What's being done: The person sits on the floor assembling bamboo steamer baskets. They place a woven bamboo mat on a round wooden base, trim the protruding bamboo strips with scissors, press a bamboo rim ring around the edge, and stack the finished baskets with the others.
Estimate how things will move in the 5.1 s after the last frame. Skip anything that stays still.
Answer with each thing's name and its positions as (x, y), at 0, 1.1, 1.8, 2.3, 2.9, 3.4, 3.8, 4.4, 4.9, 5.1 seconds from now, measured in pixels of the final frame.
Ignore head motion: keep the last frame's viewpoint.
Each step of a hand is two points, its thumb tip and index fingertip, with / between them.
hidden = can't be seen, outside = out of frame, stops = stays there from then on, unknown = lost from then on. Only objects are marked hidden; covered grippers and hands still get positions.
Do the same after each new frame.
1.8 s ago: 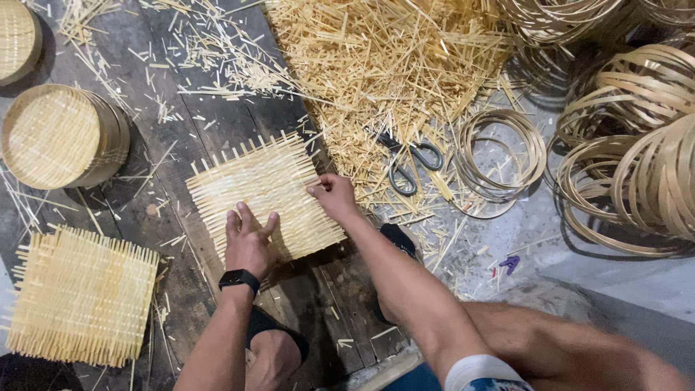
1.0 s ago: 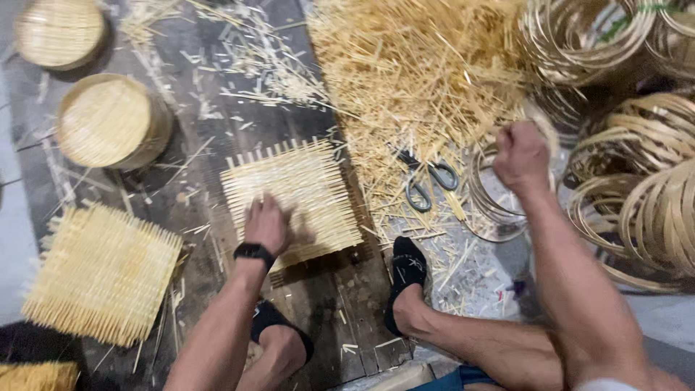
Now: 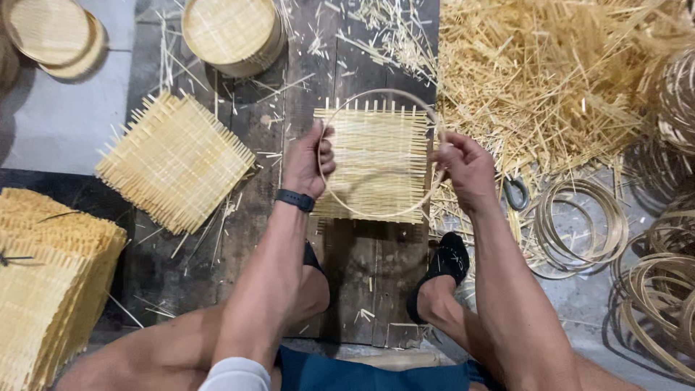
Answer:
woven bamboo mat: (371, 163) (371, 163) (373, 157) (367, 171) (357, 145) (357, 145) (357, 157) (377, 151) (377, 163) (375, 167)
bamboo rim ring: (381, 153) (364, 164) (374, 163) (367, 170) (357, 145) (357, 145) (357, 157) (377, 151) (377, 163) (375, 167)
round wooden base: hidden hidden hidden hidden hidden hidden hidden (376, 155) (376, 168) (374, 172)
large black scissors: (513, 189) (513, 189) (513, 189) (513, 189) (513, 189) (480, 179) (479, 230) (463, 225) (497, 190) (421, 198)
left hand: (322, 128)/(326, 136) (322, 149)/(317, 144) (368, 119)/(372, 122) (368, 117)/(364, 124) (439, 242)/(456, 234) (404, 179)/(410, 171) (367, 137)/(363, 123) (384, 187)/(354, 138) (392, 193)/(388, 140) (388, 192)/(383, 140)
right hand: (442, 145)/(436, 142) (407, 159)/(412, 157) (339, 215)/(342, 178) (383, 125)/(384, 130) (515, 186)/(520, 182) (472, 199)/(500, 183) (469, 246)/(473, 250) (451, 232)/(467, 246) (460, 207)/(461, 223) (410, 199)/(419, 219)

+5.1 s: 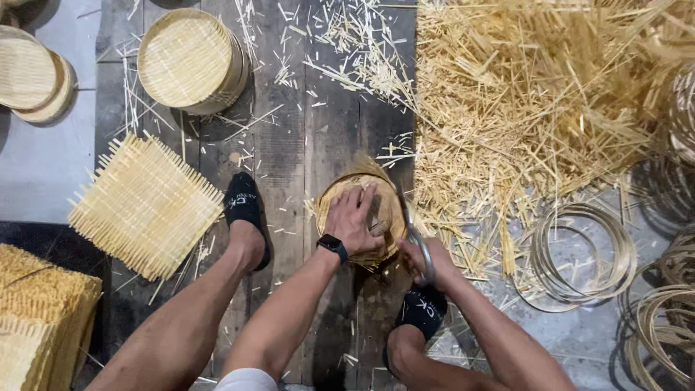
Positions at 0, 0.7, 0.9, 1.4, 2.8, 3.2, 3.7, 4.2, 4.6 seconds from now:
woven bamboo mat: (362, 216) (360, 221) (374, 223) (384, 226) (381, 232) (375, 225) stops
bamboo rim ring: (362, 216) (360, 221) (374, 223) (384, 226) (381, 232) (375, 225) stops
round wooden base: (363, 217) (360, 222) (374, 224) (384, 227) (379, 234) (374, 227) stops
large black scissors: (416, 241) (448, 242) (439, 250) (443, 229) (438, 216) (432, 213) (426, 205) (424, 212) (431, 213)
left hand: (378, 238)/(371, 183) (383, 241)/(359, 192) (403, 242)/(376, 194) (397, 259)/(395, 203) (390, 270)/(409, 228) (405, 250)/(404, 216) (400, 254)/(392, 207) (375, 273)/(402, 227) (400, 248)/(382, 210)
right hand: (403, 244)/(413, 267) (428, 255)/(440, 259) (436, 260)/(459, 251) (454, 245)/(465, 239) (457, 221)/(464, 215) (443, 223)/(458, 215) (438, 223)/(464, 215) (434, 227)/(459, 223) (441, 226)/(455, 220)

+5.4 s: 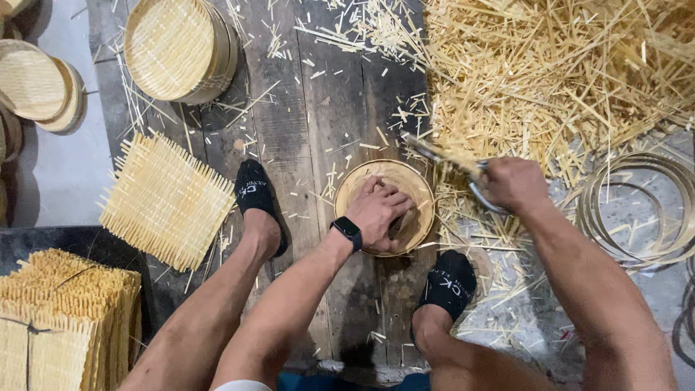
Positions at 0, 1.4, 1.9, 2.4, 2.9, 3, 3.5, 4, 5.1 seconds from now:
round wooden base: (384, 209) (378, 209) (389, 215) (391, 213) (389, 216) (392, 213) (398, 206) (395, 196) (428, 234)
large black scissors: (458, 169) (573, 37) (514, 166) stops
pile of bamboo scraps: (559, 74) outside outside stops
left hand: (393, 245)/(410, 203) (361, 178)/(338, 152) (402, 159)/(396, 157) (391, 145)/(379, 140) (355, 183)/(353, 184) (354, 182)/(352, 184) (359, 218)/(366, 216) (364, 224)/(353, 202) (361, 168)/(365, 160)
right hand: (479, 175)/(493, 180) (560, 45)/(588, 60) (461, 202)/(472, 192) (431, 200)/(436, 199) (428, 205)/(429, 205) (433, 201)/(432, 202) (435, 215)/(432, 214) (436, 202)/(450, 183) (413, 244)/(438, 192)

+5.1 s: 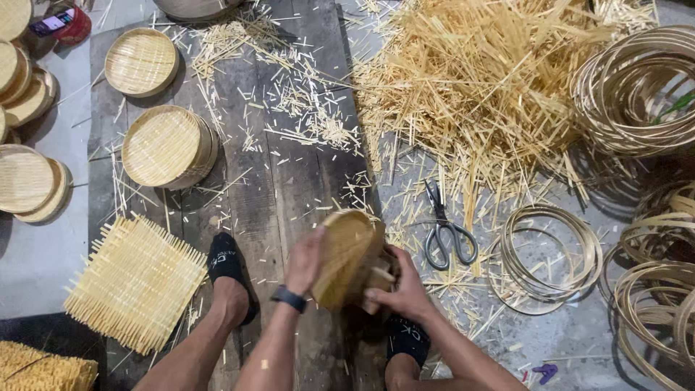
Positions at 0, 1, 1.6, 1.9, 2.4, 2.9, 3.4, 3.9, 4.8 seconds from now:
woven bamboo mat: (343, 258) (328, 232) (331, 241) (189, 144) (156, 133) (159, 139) stops
bamboo rim ring: (343, 258) (328, 232) (331, 241) (189, 144) (156, 133) (159, 139) stops
round wooden base: (375, 277) (341, 282) (334, 260) (331, 250) (331, 250) (331, 250) (331, 250) hidden hidden
woven bamboo mat: (137, 282) (137, 282) (137, 282) (137, 282) (137, 282) (138, 275) (112, 255) (329, 251) (326, 251)
left hand: (319, 232)/(324, 227) (283, 248)/(290, 243) (300, 289)/(313, 272) (219, 201)/(224, 190) (197, 172)/(200, 169) (201, 291)/(168, 258) (243, 315)/(243, 297) (348, 312)/(346, 283) (347, 238)/(369, 214)
right hand: (370, 295)/(386, 249) (383, 265)/(376, 264) (393, 290)/(391, 285) (398, 292)/(396, 287) (402, 287)/(400, 284) (399, 295)/(398, 292) (394, 285)/(392, 283) (376, 244)/(378, 235) (369, 272)/(378, 256)

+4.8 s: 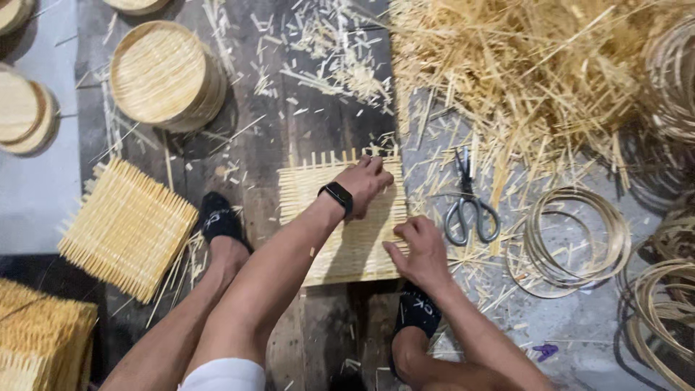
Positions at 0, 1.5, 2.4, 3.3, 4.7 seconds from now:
bamboo rim ring: hidden hidden (474, 222) (402, 319) (359, 208)
left hand: (363, 206)/(390, 183) (356, 213)/(388, 192) (386, 179)/(397, 160) (320, 183)/(335, 240) (276, 171)/(292, 192)
right hand: (385, 246)/(397, 230) (399, 254)/(410, 237) (568, 249)/(557, 235) (346, 251)/(349, 247) (429, 168)/(407, 185)

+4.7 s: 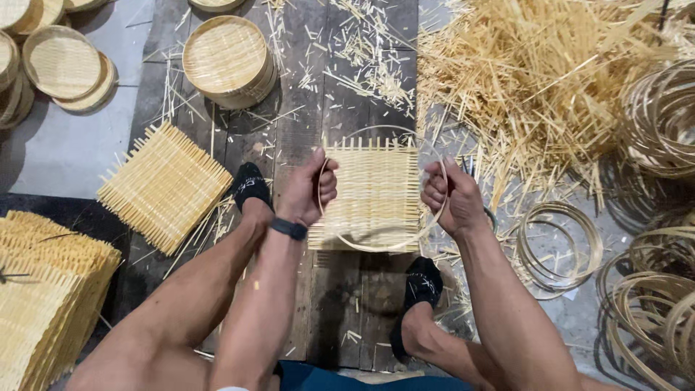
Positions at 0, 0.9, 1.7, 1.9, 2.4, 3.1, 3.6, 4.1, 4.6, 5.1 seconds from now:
large black scissors: (486, 215) (486, 215) (486, 215) (486, 215) (486, 215) (486, 215) (486, 215) (486, 215) (469, 211) (463, 214)
woven bamboo mat: (367, 197) (367, 197) (367, 197) (367, 197) (371, 201) (363, 220) (362, 219) (364, 205) (368, 215) (369, 208)
bamboo rim ring: (383, 188) (367, 204) (365, 209) (362, 210) (366, 214) (360, 224) (359, 221) (361, 206) (363, 214) (364, 212)
left hand: (318, 149)/(328, 168) (326, 194)/(320, 186) (325, 194)/(322, 193) (324, 199)/(320, 198) (347, 177)/(344, 167) (355, 178)/(353, 180) (356, 171)/(347, 181) (365, 177)/(358, 168) (364, 253)/(357, 223) (369, 216)/(367, 189)
right hand: (446, 159)/(427, 172) (409, 198)/(414, 192) (406, 199)/(410, 195) (406, 203)/(409, 201) (348, 248)/(356, 204) (370, 175)/(368, 175) (381, 170)/(381, 181) (425, 166)/(432, 181) (469, 230)/(481, 222) (453, 242)/(469, 231)

